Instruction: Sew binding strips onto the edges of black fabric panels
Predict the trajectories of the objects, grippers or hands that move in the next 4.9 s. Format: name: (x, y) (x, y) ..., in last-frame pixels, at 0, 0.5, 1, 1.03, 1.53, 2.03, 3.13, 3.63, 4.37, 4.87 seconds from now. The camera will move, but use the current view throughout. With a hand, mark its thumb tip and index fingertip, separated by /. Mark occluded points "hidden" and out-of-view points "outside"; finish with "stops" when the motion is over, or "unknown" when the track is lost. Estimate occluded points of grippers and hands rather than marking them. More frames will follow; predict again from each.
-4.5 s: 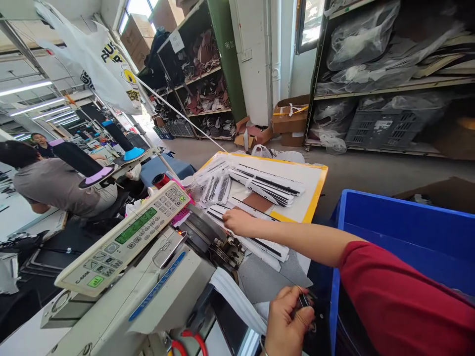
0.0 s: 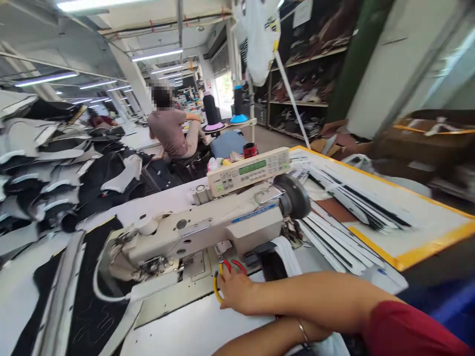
red and yellow handled scissors: (226, 272) (237, 269) (371, 243) (372, 240) (346, 220) (338, 296) (209, 280) stops
round metal bobbin with black thread: hidden hidden (370, 290) (373, 284) (360, 249) hidden (158, 304) hidden hidden hidden
right hand: (220, 308)/(219, 277) (233, 283)/(230, 275) (367, 242)/(350, 234) (365, 239)/(350, 230) (332, 220)/(324, 219) (327, 294)/(323, 283) (170, 291)/(168, 302) (161, 315)/(161, 313) (176, 269)/(175, 271) (180, 268)/(179, 267)

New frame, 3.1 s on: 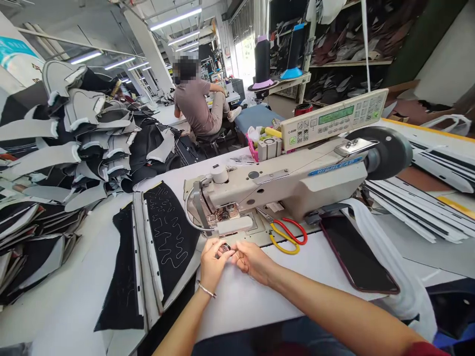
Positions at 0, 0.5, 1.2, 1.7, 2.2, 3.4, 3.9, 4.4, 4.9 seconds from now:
round metal bobbin with black thread: (224, 249) hidden hidden hidden hidden hidden (250, 236) (292, 254) (260, 252)
left hand: (233, 251)/(228, 242) (233, 252)/(231, 243) (225, 243)/(228, 243) stops
right hand: (234, 240)/(232, 249) (232, 257)/(228, 256) (229, 226)/(227, 228) (233, 225)/(230, 225) (243, 237)/(238, 237) (225, 228)/(221, 230) (253, 242)/(245, 234) (310, 266)/(285, 248) (268, 261)/(259, 252)

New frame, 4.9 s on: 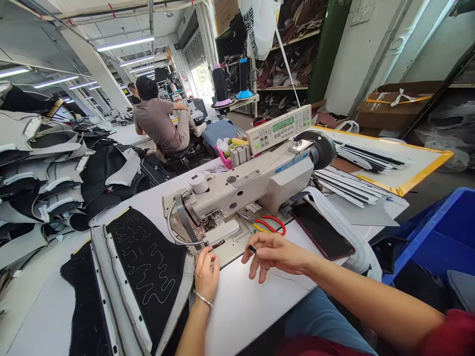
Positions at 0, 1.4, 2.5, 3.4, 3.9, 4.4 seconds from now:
round metal bobbin with black thread: (252, 249) (214, 253) hidden hidden hidden hidden
left hand: (217, 258)/(218, 259) (210, 251)/(218, 249) (214, 257)/(215, 252) (212, 256)/(218, 252) (214, 254)/(220, 246) (213, 256)/(219, 250)
right hand: (261, 255)/(251, 250) (238, 252)/(231, 244) (223, 243)/(223, 244) (224, 238)/(221, 241) (217, 265)/(217, 262) unknown

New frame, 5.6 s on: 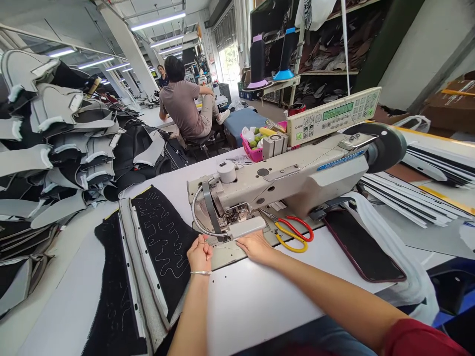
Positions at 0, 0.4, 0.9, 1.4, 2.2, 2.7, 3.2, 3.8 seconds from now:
red and yellow handled scissors: (289, 231) (289, 231) (289, 231) (289, 231) (284, 231) (271, 252) (291, 248) (303, 243)
left hand: (203, 233)/(204, 241) (198, 234)/(202, 237) (180, 241)/(184, 239) (178, 242)/(184, 240) (173, 247)/(179, 243) (190, 253)/(197, 246) outside/(294, 332) (180, 287)/(187, 268)
right hand: (238, 242)/(233, 242) (240, 243)/(232, 241) (246, 238)/(240, 235) (254, 235)/(249, 222) (303, 239)/(286, 221) (277, 257)/(264, 245) (296, 244)/(287, 238) (220, 278)/(214, 269)

